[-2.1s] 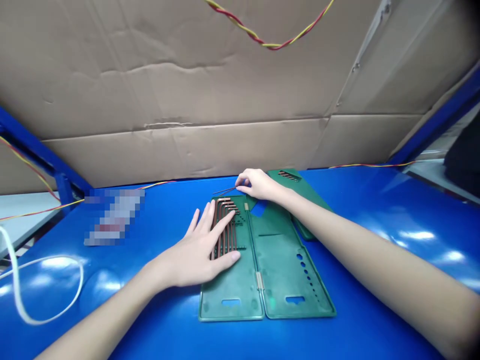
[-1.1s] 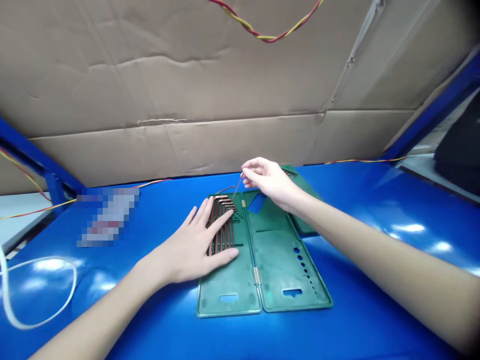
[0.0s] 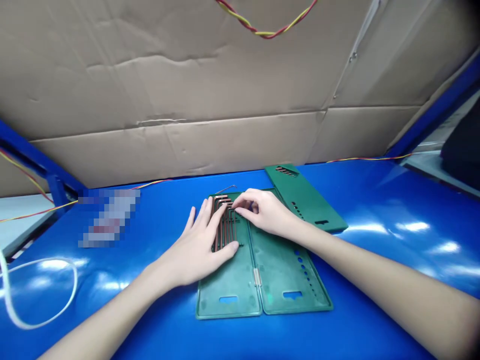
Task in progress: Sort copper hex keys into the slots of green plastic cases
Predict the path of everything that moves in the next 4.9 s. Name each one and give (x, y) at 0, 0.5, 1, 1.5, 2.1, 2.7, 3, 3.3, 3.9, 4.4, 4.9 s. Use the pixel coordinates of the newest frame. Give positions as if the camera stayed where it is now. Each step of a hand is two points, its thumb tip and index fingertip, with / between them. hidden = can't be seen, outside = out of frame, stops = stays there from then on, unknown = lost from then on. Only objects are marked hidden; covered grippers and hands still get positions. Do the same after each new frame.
thin copper hex key: (226, 188) (226, 188) (226, 188) (226, 188) (226, 188) (226, 188) (226, 188) (224, 190) (224, 189) (229, 185) (244, 209)
left hand: (238, 243)/(227, 204) (238, 243)/(228, 204) (238, 242)/(234, 213) (238, 244)/(235, 211) (237, 242)/(226, 207) (236, 239)/(225, 205) (237, 240)/(227, 205) (238, 241)/(225, 204) (238, 241)/(223, 205) unknown
right hand: (237, 210)/(234, 210) (241, 209)/(233, 211) (242, 211)/(236, 212) (242, 212)/(236, 214) (242, 214)/(234, 218) (243, 215)/(234, 221) (243, 199)/(233, 202) (235, 186)/(230, 185) (234, 186)/(233, 188) (237, 182)/(236, 185) (248, 192)/(244, 199)

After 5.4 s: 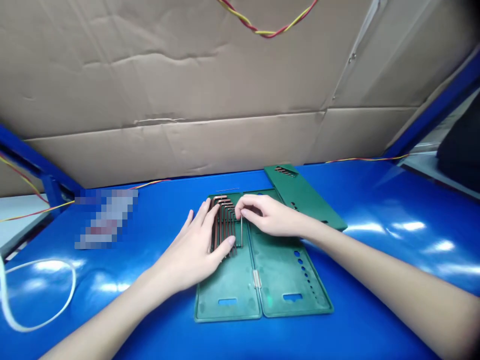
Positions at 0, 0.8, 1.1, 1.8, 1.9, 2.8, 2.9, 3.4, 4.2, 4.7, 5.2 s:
tiny copper hex key: (228, 189) (228, 189) (228, 189) (228, 189) (228, 189) (228, 189) (228, 189) (228, 189) (237, 184) (243, 212) (239, 234)
right hand: (243, 211)/(240, 219) (240, 211)/(236, 213) (241, 212)/(235, 214) (243, 218)/(237, 221) (243, 219)/(238, 222) (242, 221)/(233, 221) (242, 222)/(234, 223) (239, 211)/(234, 212) (242, 180)/(238, 184) (248, 196)/(241, 204) (243, 221)/(237, 230)

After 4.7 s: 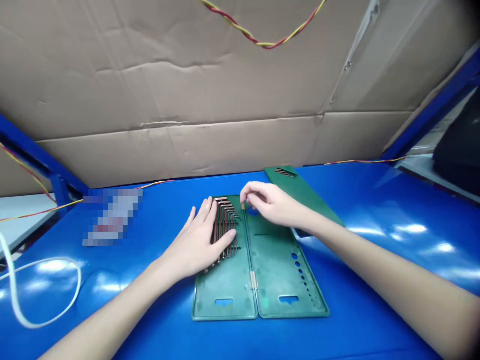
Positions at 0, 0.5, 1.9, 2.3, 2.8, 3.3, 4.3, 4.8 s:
tiny copper hex key: (245, 211) (241, 232) stops
right hand: (249, 196)/(243, 203) (244, 219)/(239, 228) (241, 217)/(237, 222) (244, 219)/(239, 225) (245, 221)/(241, 227) (243, 216)/(239, 215) (245, 216)/(240, 216) (246, 217)/(238, 218)

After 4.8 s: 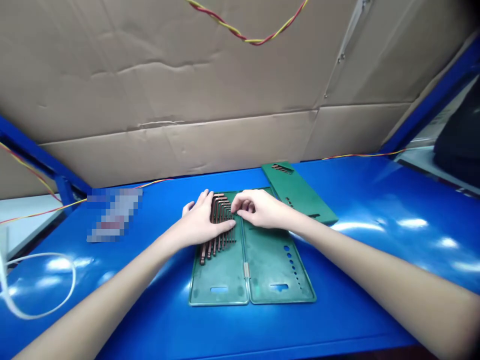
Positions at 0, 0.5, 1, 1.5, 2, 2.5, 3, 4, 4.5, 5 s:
green plastic hex key case: (246, 249) (246, 248) (246, 248) (246, 248) (246, 248) (246, 248) (246, 248) (246, 248) (250, 238) (234, 242)
left hand: (235, 222)/(220, 195) (234, 220)/(218, 195) (234, 220)/(218, 194) (235, 220)/(218, 195) (235, 220)/(219, 194) (232, 219)/(214, 197) (232, 223)/(213, 193) (218, 239)/(209, 195) (219, 230)/(214, 191) (214, 211)/(217, 191)
right hand: (242, 214)/(233, 214) (242, 213)/(235, 216) (242, 214)/(236, 217) (239, 212)/(235, 210) (241, 210)/(236, 213) (253, 235)/(240, 242) (253, 246)/(237, 251) (267, 192)/(261, 187) (251, 178)/(247, 168) (230, 281)/(209, 254)

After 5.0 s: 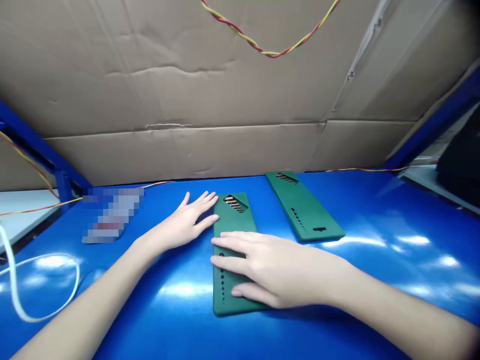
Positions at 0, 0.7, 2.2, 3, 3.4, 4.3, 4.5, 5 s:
green plastic hex key case: (237, 252) (249, 249) (279, 210) (310, 205) (309, 204) (304, 207) (293, 212) (257, 251)
left hand: (218, 218)/(221, 197) (219, 221)/(221, 196) (218, 224)/(215, 199) (220, 228)/(219, 202) (228, 238)/(229, 207) (227, 238)/(226, 204) (226, 236)/(222, 200) (221, 240)/(218, 195)
right hand: (235, 297)/(213, 264) (222, 264)/(232, 240) (267, 221)/(273, 173) (283, 206)/(308, 195) (239, 239)/(244, 207) (275, 193)/(291, 176) (267, 204)/(275, 182) (232, 250)/(234, 218)

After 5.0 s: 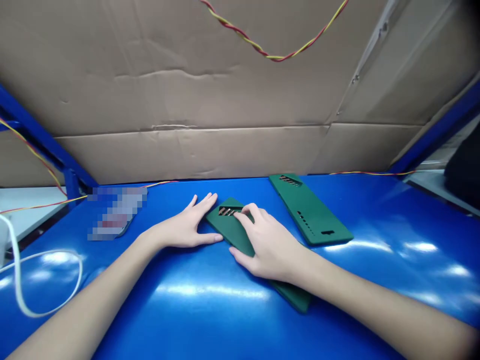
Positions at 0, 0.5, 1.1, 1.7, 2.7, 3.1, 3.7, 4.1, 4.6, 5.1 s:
green plastic hex key case: (258, 251) (256, 254) (277, 259) (262, 264) stops
large copper hex key: hidden hidden (231, 246) (231, 246) (216, 244) (218, 248) (230, 232) (237, 222) (227, 186) (220, 186)
left hand: (222, 239)/(220, 195) (225, 240)/(228, 197) (219, 231)/(220, 195) (218, 289)/(216, 209) (218, 287)/(220, 209) (220, 293)/(222, 210) (223, 284)/(220, 210) (225, 253)/(219, 212) stops
right hand: (233, 250)/(235, 218) (228, 239)/(237, 217) (261, 189)/(256, 174) (274, 226)/(262, 211) (213, 206)/(216, 207) (214, 204)/(220, 208) (233, 219)/(229, 208) (248, 220)/(243, 215) (240, 190)/(240, 189) (225, 191)/(223, 186)

